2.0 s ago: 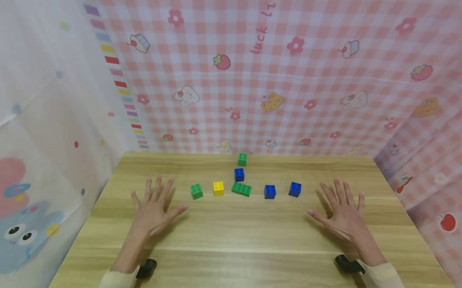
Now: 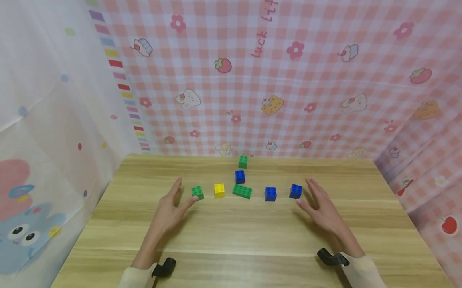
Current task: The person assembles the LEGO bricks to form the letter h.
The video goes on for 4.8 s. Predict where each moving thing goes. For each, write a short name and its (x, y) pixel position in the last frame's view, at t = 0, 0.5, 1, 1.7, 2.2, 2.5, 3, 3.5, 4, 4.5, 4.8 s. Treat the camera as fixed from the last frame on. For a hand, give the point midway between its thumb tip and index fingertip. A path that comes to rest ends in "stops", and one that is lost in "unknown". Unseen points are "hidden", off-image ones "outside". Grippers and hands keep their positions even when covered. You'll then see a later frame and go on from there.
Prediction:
green square brick: (197, 192) (197, 192) (197, 192) (198, 192) (198, 193) (198, 194) (200, 196) (202, 198) (206, 200) (210, 202) (212, 203)
blue square brick: (295, 191) (295, 191) (295, 191) (295, 192) (295, 193) (295, 194) (296, 196) (295, 197) (292, 199) (289, 200) (286, 200)
left hand: (189, 184) (195, 184) (198, 188) (199, 190) (199, 191) (199, 191) (201, 194) (203, 195) (206, 198) (211, 200) (213, 201)
right hand: (297, 188) (295, 187) (292, 187) (290, 188) (289, 189) (290, 190) (291, 191) (290, 192) (287, 194) (284, 196) (282, 197)

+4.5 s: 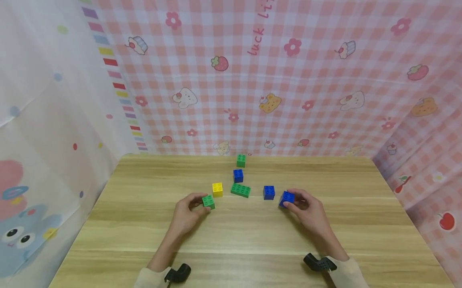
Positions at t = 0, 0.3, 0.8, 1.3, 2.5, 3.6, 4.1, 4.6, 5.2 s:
green square brick: (209, 202) (210, 202) (216, 206) (220, 206) (231, 208) (240, 210) (243, 213) (245, 215) (247, 218)
blue square brick: (287, 198) (285, 199) (281, 199) (277, 200) (265, 201) (255, 204) (251, 205) (249, 207) (248, 208)
left hand: (209, 199) (211, 200) (216, 203) (221, 204) (231, 206) (239, 208) (243, 209) stops
right hand: (283, 194) (281, 195) (277, 196) (273, 196) (262, 198) (251, 201) (248, 202) (246, 203) (245, 204)

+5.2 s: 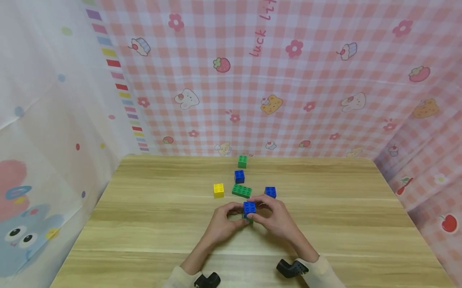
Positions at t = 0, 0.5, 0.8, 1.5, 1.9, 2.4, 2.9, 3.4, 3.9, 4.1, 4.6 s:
right hand: (246, 205) (246, 205) (246, 205) (245, 206) (246, 206) (246, 207) (246, 207) (247, 206) (252, 201) (255, 199) (263, 192)

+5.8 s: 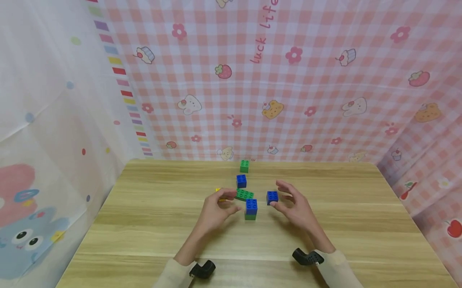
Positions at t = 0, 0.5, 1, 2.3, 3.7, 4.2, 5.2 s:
yellow square brick: (218, 190) (218, 190) (218, 190) (221, 196) (226, 208) (228, 211) (236, 220)
blue square brick: (272, 198) (272, 198) (272, 198) (272, 202) (271, 210) (270, 214) (266, 216)
left hand: (237, 197) (226, 189) (222, 189) (222, 194) (226, 206) (228, 210) (236, 219)
right hand: (270, 190) (271, 190) (268, 191) (266, 199) (266, 207) (265, 210) (261, 213)

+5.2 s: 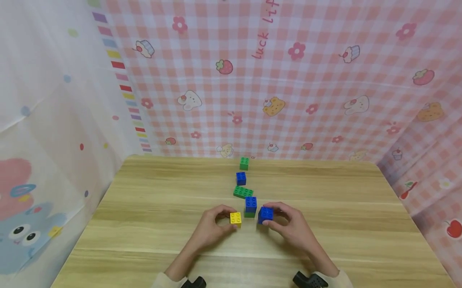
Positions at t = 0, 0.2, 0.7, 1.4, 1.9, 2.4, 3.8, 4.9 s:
yellow square brick: (235, 218) (237, 221) (242, 223) (244, 226) (244, 227) (244, 228) hidden hidden
blue square brick: (266, 214) (264, 215) (259, 217) (252, 219) (249, 221) stops
left hand: (236, 217) (238, 219) (242, 221) (246, 222) stops
right hand: (261, 211) (259, 211) (254, 213) (249, 215) (246, 217) stops

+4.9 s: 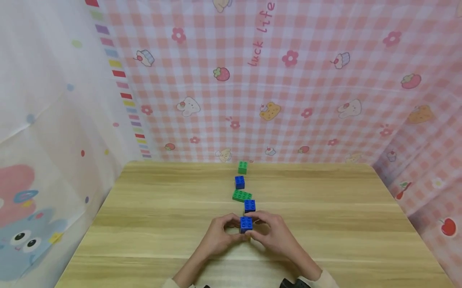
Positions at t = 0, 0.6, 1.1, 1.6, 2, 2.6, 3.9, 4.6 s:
yellow square brick: hidden (245, 236) (241, 233) (237, 228) (236, 225) (235, 220) stops
blue square brick: (246, 224) (244, 225) (240, 222) (234, 218) (234, 214) (233, 209) stops
left hand: (246, 226) (242, 227) (239, 225) (235, 221) (233, 218) (233, 213) stops
right hand: (243, 220) (247, 216) (251, 209) (255, 200) (256, 196) (255, 192) (246, 193) (246, 194)

